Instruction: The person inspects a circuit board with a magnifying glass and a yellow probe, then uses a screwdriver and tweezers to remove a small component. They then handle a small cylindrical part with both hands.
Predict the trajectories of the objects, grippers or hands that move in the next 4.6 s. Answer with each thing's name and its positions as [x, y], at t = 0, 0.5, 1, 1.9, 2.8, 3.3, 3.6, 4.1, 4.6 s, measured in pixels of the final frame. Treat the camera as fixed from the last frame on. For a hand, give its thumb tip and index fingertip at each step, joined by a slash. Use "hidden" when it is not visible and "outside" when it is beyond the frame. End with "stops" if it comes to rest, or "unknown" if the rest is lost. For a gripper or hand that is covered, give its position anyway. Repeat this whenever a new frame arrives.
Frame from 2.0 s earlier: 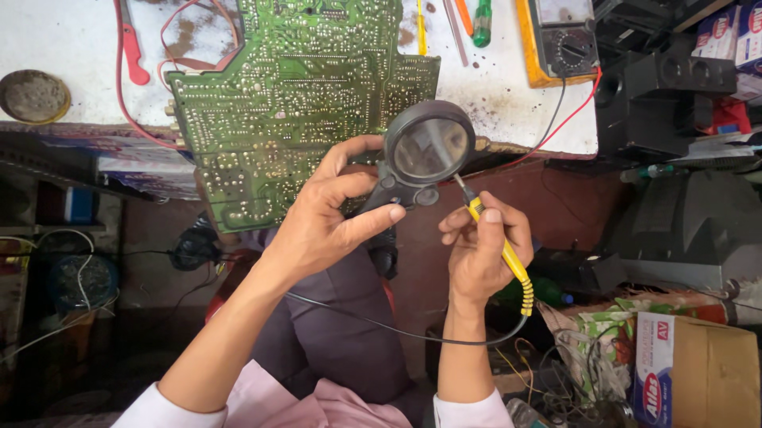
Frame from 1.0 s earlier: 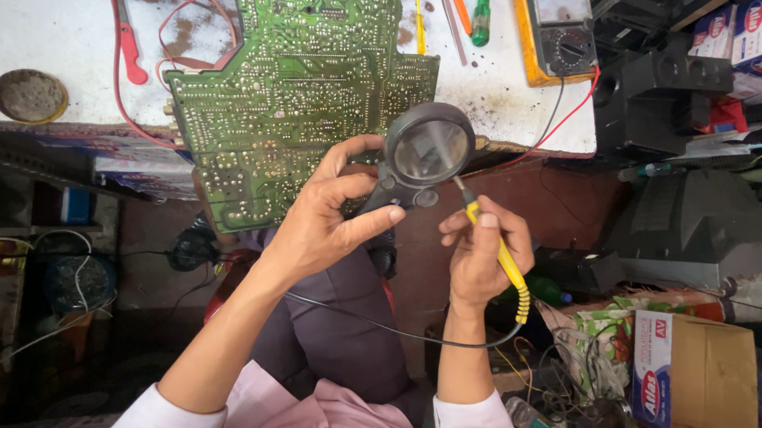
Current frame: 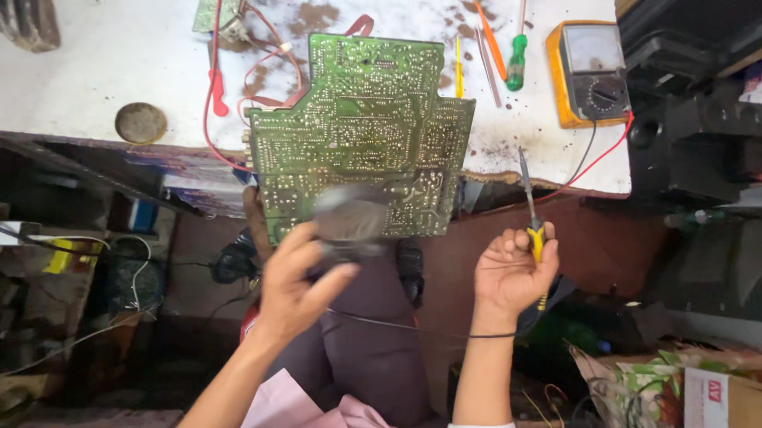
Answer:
black magnifying glass: [343, 238] [366, 243] [468, 174] [465, 207] [507, 309] [406, 282] [386, 291] [466, 308] [435, 301]
yellow soldering iron: [536, 233] [605, 221] [665, 171] [738, 227] [686, 238] [732, 167] [612, 156] [483, 157] [536, 156]
left hand: [355, 271]/[338, 257] [383, 264]/[396, 264] [477, 194]/[485, 204] [479, 222]/[488, 229] [510, 335]/[516, 326] [410, 313]/[416, 304] [397, 314]/[404, 313] [470, 331]/[478, 330] [442, 322]/[451, 313]
right hand: [558, 243]/[548, 226] [627, 234]/[616, 207] [690, 183]/[676, 159] outside/[746, 216] [713, 255]/[700, 230] outside/[754, 168] [651, 159]/[632, 152] [484, 151]/[480, 153] [546, 155]/[536, 147]

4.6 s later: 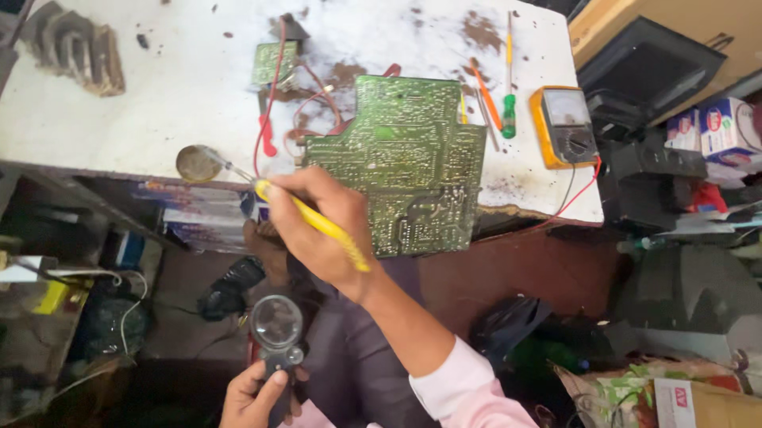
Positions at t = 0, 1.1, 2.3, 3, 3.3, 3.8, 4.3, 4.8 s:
black magnifying glass: [280, 350] [344, 326] [460, 334] [446, 357] [441, 351] [453, 346] [464, 342] [489, 321]
yellow soldering iron: [274, 194] [554, 359] [525, 372] [500, 404] [499, 399] [507, 392] [511, 379] [539, 359]
left hand: [284, 373]/[298, 362] [353, 363]/[344, 348] [461, 371]/[438, 350] [444, 393]/[418, 373] [440, 390]/[423, 367] [452, 385]/[440, 362] [463, 379]/[454, 356] [487, 358]/[475, 337]
right hand: [280, 193]/[279, 184] [582, 373]/[568, 366] [538, 385]/[536, 372] [507, 411]/[510, 400] [505, 409]/[510, 396] [514, 402]/[518, 388] [516, 388]/[521, 375] [546, 370]/[550, 357]

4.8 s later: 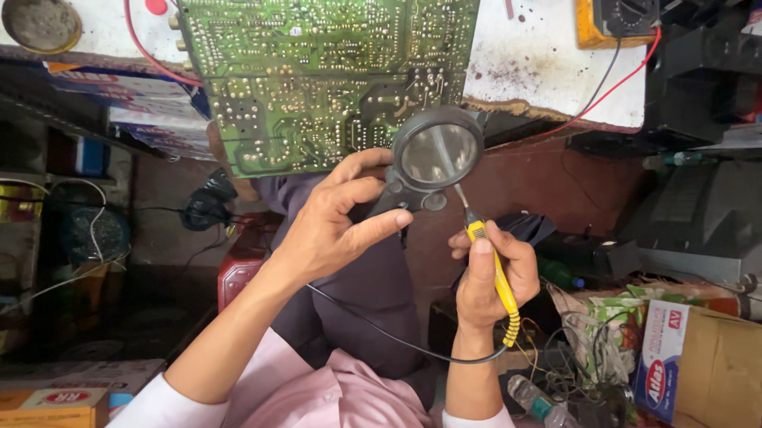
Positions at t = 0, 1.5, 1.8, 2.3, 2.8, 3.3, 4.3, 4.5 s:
black magnifying glass: [413, 182] [463, 171] [470, 167] [481, 169] [489, 169] [500, 170] [471, 172] [471, 170]
yellow soldering iron: [477, 232] [534, 223] [542, 223] [543, 212] [545, 207] [550, 206] [551, 186] [564, 197]
left hand: [404, 224]/[397, 201] [455, 215]/[444, 196] [463, 211]/[453, 192] [474, 212]/[464, 193] [484, 212]/[475, 191] [491, 213]/[482, 193] [465, 215]/[446, 199] [461, 214]/[447, 193]
right hand: [484, 244]/[491, 231] [548, 234]/[548, 223] [554, 235]/[554, 221] [557, 222]/[554, 209] [561, 217]/[558, 205] [567, 216]/[561, 205] [575, 189]/[559, 186] [588, 200]/[573, 192]

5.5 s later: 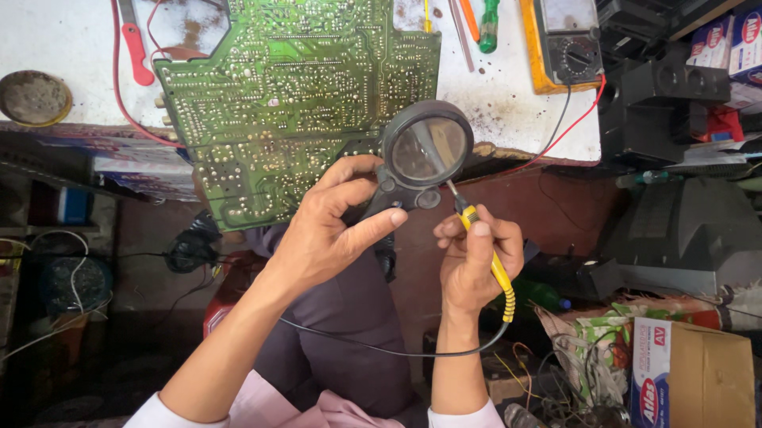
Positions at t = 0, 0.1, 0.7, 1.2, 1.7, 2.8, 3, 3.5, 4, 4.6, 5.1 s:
black magnifying glass: [407, 180] [407, 179] [422, 189] [427, 191] [430, 203] [438, 209] [437, 207] [438, 207] [452, 205] [466, 207] [482, 212]
yellow soldering iron: [470, 218] [469, 215] [482, 221] [486, 223] [516, 231] [503, 237] [502, 235] [498, 236] [533, 232] [542, 231] [534, 245]
left hand: [399, 221]/[392, 202] [399, 220]/[392, 203] [415, 231]/[409, 211] [421, 233]/[413, 213] [422, 244]/[412, 226] [432, 254]/[423, 235] [431, 250]/[423, 232] [431, 251]/[422, 232] [447, 248]/[435, 232] [460, 244]/[450, 232] [476, 251]/[465, 234]
right hand: [483, 224]/[480, 214] [482, 224]/[480, 214] [495, 230]/[491, 221] [503, 230]/[495, 222] [538, 237]/[520, 228] [518, 244]/[512, 235] [517, 242]/[511, 233] [509, 245]/[510, 232] [555, 241]/[543, 233] [563, 233]/[548, 227] [546, 253]/[547, 243]

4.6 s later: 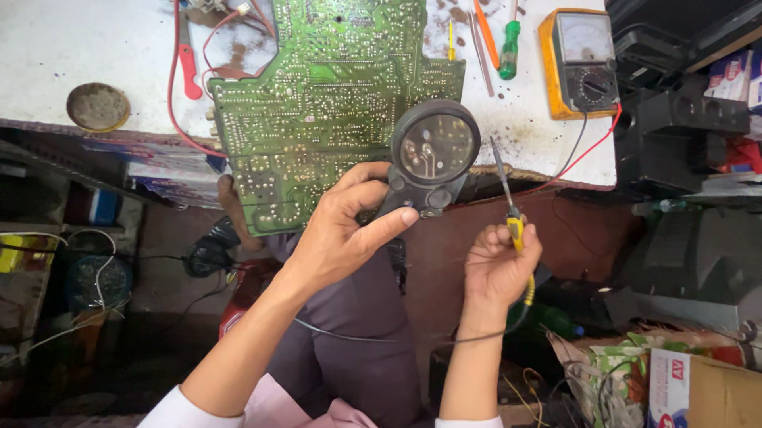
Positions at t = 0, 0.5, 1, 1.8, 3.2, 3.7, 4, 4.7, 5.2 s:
black magnifying glass: [419, 181] [435, 186] [450, 189] [452, 186] [290, 221] outside outside outside outside
yellow soldering iron: [516, 226] [491, 227] [501, 223] [510, 219] [352, 228] hidden hidden outside outside
left hand: [410, 218]/[404, 208] [426, 225]/[419, 211] [441, 227]/[435, 213] [443, 224]/[436, 210] [344, 294]/[326, 237] outside unknown
right hand: [536, 229]/[522, 222] [502, 235]/[504, 225] [509, 231]/[513, 220] [525, 225]/[519, 217] [345, 243]/[372, 218] [120, 260]/[122, 178] [230, 266]/[231, 245] [392, 228]/[397, 224] [444, 221]/[454, 212]

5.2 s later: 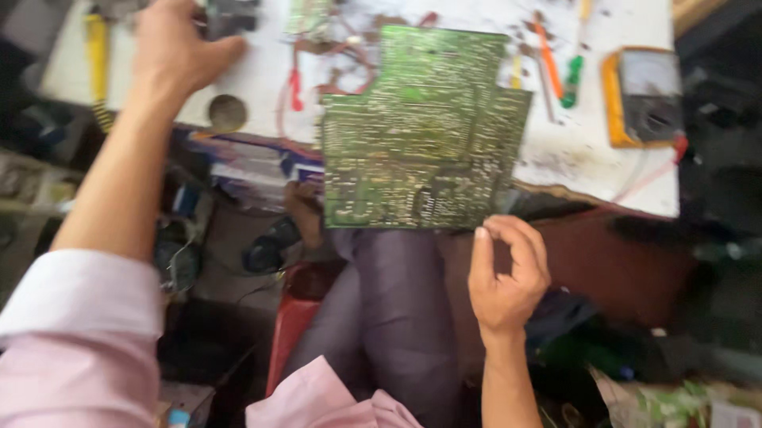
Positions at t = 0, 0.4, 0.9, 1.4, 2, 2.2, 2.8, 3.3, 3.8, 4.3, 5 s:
large green circuit board: [425, 134] [417, 136] [412, 95] [455, 151] [455, 192] [447, 186] [425, 153] [425, 142] [443, 137] [443, 137] [421, 145]
long green-handled screwdriver: [576, 59] [576, 59] [576, 59] [576, 59] [576, 59] [576, 59] [576, 59] [576, 59] [576, 59] [587, 34] [544, 247]
left hand: [238, 41]/[211, 29] [322, 164]/[299, 126] [359, 121]/[351, 21] [486, 244]/[541, 180] [510, 306]/[515, 260] [494, 303]/[502, 262] [395, 267]/[423, 245] [407, 261]/[422, 241] [369, 244]/[378, 246] [396, 191]/[412, 166] [457, 69]/[439, 72]
right hand: [483, 230]/[493, 222] [481, 214]/[504, 187] [445, 186]/[441, 162] [478, 195]/[465, 166] [578, 250]/[539, 227] [559, 245]/[525, 220] [460, 244]/[438, 241] [475, 228]/[460, 228] [572, 192]/[565, 191] [575, 44]/[582, 54] [552, 320]/[538, 296]

